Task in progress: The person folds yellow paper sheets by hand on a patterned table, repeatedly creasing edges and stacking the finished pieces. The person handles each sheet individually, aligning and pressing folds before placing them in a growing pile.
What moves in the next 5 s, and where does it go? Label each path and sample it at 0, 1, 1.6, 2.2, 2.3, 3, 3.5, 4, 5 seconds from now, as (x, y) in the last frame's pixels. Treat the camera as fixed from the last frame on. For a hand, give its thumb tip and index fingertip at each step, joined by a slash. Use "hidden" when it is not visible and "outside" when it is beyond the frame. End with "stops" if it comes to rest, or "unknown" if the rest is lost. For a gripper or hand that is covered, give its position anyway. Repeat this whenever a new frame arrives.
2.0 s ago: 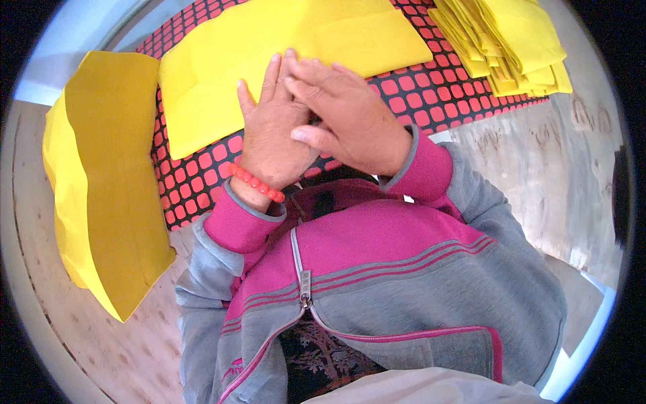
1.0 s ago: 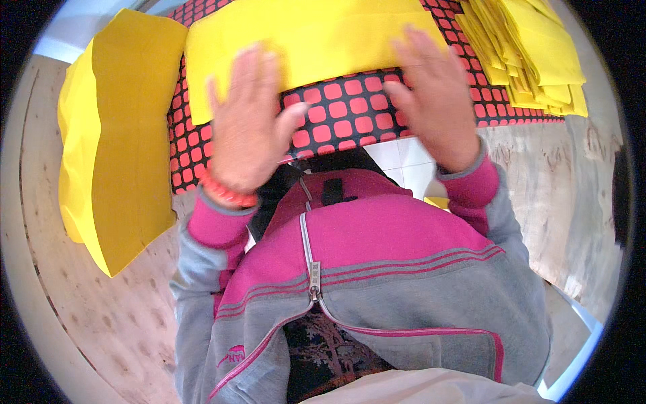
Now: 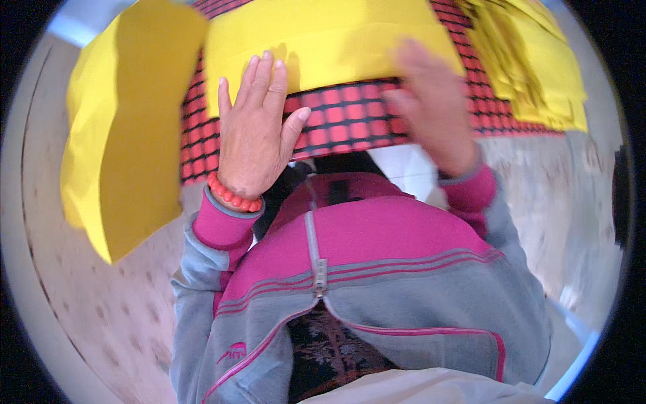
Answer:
folded yellow paper sheet: (331, 40) (326, 35) (350, 33) (351, 73) (351, 74) (328, 117) (334, 68) (324, 76) (323, 52)
left hand: (303, 114)/(277, 66) (330, 81)/(336, 50) (341, 83)/(347, 69) (330, 121)/(356, 124) (331, 122)/(355, 124) (270, 150)/(287, 132) (267, 53)/(268, 27) (294, 143)/(284, 103) (220, 107)/(221, 95)
right hand: (397, 95)/(399, 55) (389, 83)/(385, 42) (449, 91)/(436, 74) (347, 162)/(351, 158) (343, 168)/(347, 162) (404, 123)/(396, 96) (327, 122)/(318, 108) (322, 124)/(315, 114) (437, 41)/(428, 33)

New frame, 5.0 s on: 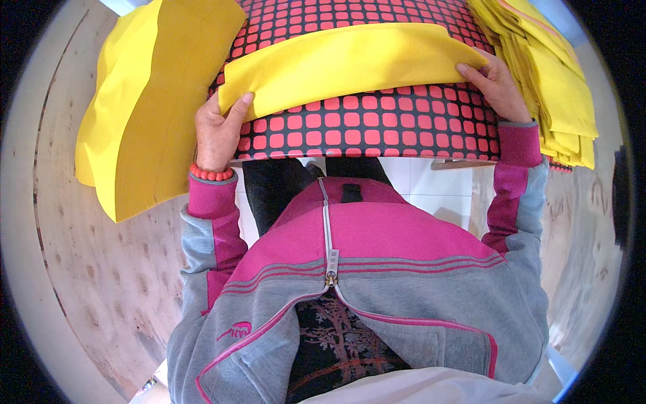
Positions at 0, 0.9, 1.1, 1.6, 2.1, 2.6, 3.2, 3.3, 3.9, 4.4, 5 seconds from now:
folded yellow paper sheet: (351, 61) (338, 71) (339, 70) stops
left hand: (247, 95)/(250, 85) (234, 95)/(214, 74) (235, 97)/(215, 77) (329, 106)/(322, 61) (381, 106)/(365, 54) (378, 111)/(370, 59) (374, 97)/(370, 57) (372, 95)/(369, 57) (374, 93)/(367, 56) (372, 88)/(369, 57) (380, 91)/(375, 56)
right hand: (458, 65)/(451, 57) (450, 61)/(453, 39) (452, 59)/(454, 36) (453, 60)/(454, 37) (451, 63)/(454, 41) (424, 81)/(422, 48) (396, 113)/(403, 91) (407, 102)/(419, 85) (387, 105)/(393, 86) (435, 111)/(448, 101) (416, 67)/(413, 45)

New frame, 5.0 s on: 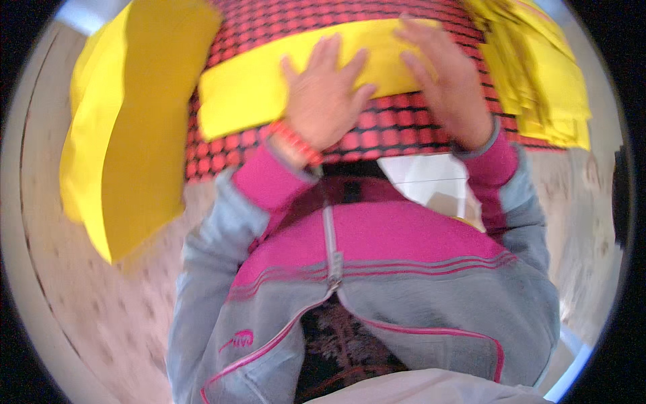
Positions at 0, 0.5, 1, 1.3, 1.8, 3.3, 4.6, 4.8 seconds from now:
folded yellow paper sheet: (328, 67) (328, 67) (328, 67) (328, 67) (328, 67) (328, 67) (349, 131) (318, 67)
left hand: (370, 88)/(361, 50) (318, 119)/(288, 70) (356, 73)/(338, 34) (341, 67)/(308, 32) (300, 77)/(266, 45) (315, 71)/(292, 38) (333, 194)/(355, 158) (310, 125)/(322, 78)
right hand: (407, 60)/(402, 37) (373, 57)/(368, 26) (367, 58)/(364, 26) (372, 51)/(365, 26) (312, 60)/(310, 37) (345, 46)/(338, 26) (322, 25)/(303, 39) unknown

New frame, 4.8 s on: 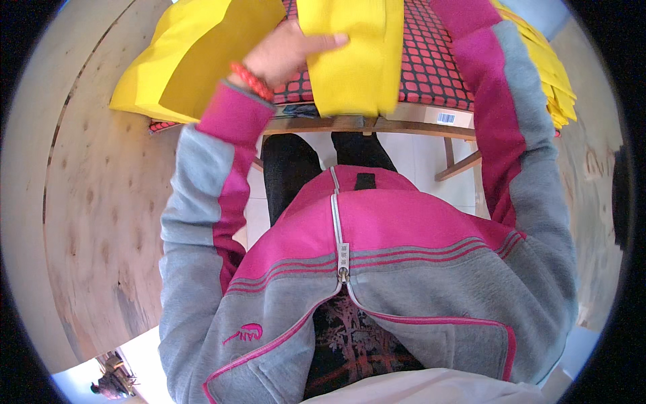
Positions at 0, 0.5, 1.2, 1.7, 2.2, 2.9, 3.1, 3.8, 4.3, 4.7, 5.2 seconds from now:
folded yellow paper sheet: (351, 25) (348, 10) (349, 10) (356, 42) (361, 44) (357, 61) (357, 61) (357, 61) (357, 61) (357, 61) (355, 54)
left hand: (345, 40)/(353, 29) (342, 34)/(345, 24) (335, 17)/(337, 13) (341, 56)/(345, 56) (360, 57)/(357, 32) unknown
right hand: outside outside outside (385, 20)/(373, 27) (387, 20)/(383, 16) (340, 23)/(329, 14) (336, 16)/(328, 7) (329, 26)/(321, 15) (335, 11)/(328, 2) (409, 81)/(402, 84) (383, 109)/(366, 125)

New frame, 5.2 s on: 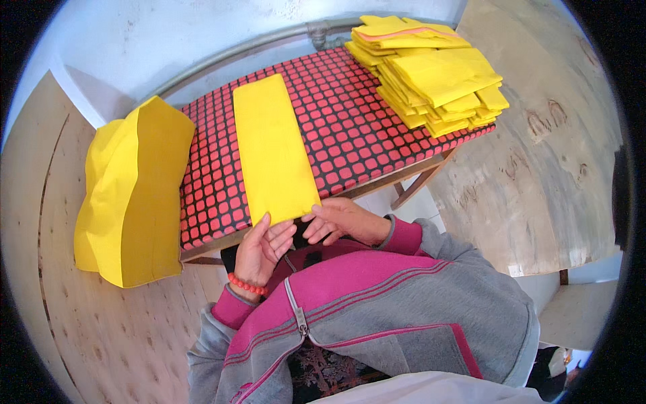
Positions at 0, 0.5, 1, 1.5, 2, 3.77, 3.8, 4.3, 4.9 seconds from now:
folded yellow paper sheet: (273, 146) (290, 150) (301, 148) (339, 139) (428, 32) (284, 136) stops
left hand: (261, 217)/(278, 215) (293, 216)/(314, 222) (314, 212)/(334, 229) (312, 195)/(336, 209) (295, 187)/(320, 192) (294, 192)/(299, 156) (293, 194)/(299, 158) (289, 184)/(287, 146) (248, 161)/(240, 135)
right hand: (313, 206)/(304, 220) (317, 213)/(302, 206) (334, 192)/(327, 182) (402, 179)/(395, 169) (494, 74)/(483, 61) (323, 202)/(320, 168) (324, 200)/(323, 166) (326, 194)/(326, 159) (278, 209)/(276, 163)

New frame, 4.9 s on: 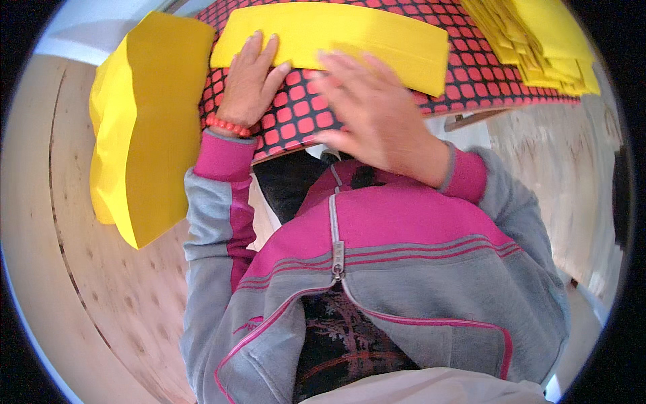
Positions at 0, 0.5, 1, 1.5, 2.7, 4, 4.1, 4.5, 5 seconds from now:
left hand: (284, 69)/(272, 38) (282, 68)/(271, 37) (303, 70)/(293, 34) (308, 81)/(290, 42) (296, 54)/(272, 24) (315, 55)/(274, 20) (315, 55)/(274, 20) (309, 49)/(267, 19) (254, 28)/(236, 18)
right hand: (323, 137)/(323, 77) (321, 116)/(335, 62) (407, 126)/(431, 79) (372, 121)/(386, 64) (397, 125)/(409, 88) (305, 56)/(312, 26) (319, 46)/(326, 20) (394, 59)/(392, 35) (408, 29)/(413, 9)

